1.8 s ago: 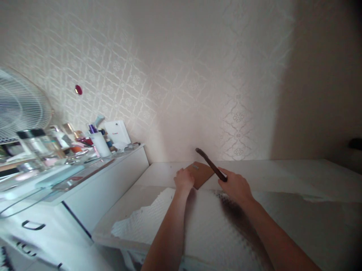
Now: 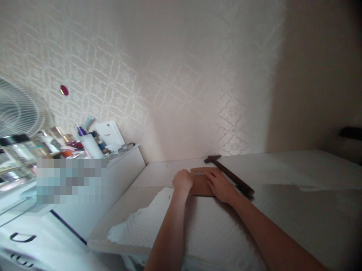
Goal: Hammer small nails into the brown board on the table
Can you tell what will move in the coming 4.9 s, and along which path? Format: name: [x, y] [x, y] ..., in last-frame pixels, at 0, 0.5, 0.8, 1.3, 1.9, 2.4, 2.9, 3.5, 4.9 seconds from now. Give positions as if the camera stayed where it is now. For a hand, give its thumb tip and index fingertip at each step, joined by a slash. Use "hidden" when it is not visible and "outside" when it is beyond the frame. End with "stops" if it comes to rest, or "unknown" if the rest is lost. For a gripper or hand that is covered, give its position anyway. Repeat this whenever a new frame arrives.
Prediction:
small nail: hidden hidden hidden hidden hidden [174, 159] [198, 165] [204, 173] [205, 173]
left hand: [187, 175]/[188, 176] [184, 172]/[185, 170] [179, 170]/[180, 167] [170, 168]/[170, 164] [165, 166]/[165, 166] [174, 160]/[175, 160] [199, 166]/[201, 165] [204, 172]/[207, 171] [204, 174]/[206, 172]

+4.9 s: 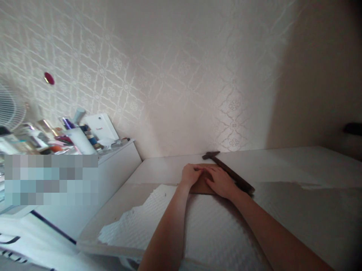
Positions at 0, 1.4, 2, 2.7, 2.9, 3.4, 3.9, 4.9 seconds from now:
dark-handled hammer: [230, 172] [226, 170] [219, 168] [208, 164] stops
brown board: [203, 180] [205, 180] [204, 176] [189, 167] stops
left hand: [202, 171]/[204, 169] [208, 183]/[193, 178] [208, 180]/[194, 173] [190, 180]/[194, 173] stops
right hand: [207, 179]/[204, 169] [229, 174]/[230, 171] [218, 176]/[215, 174] [216, 178]/[207, 164] stops

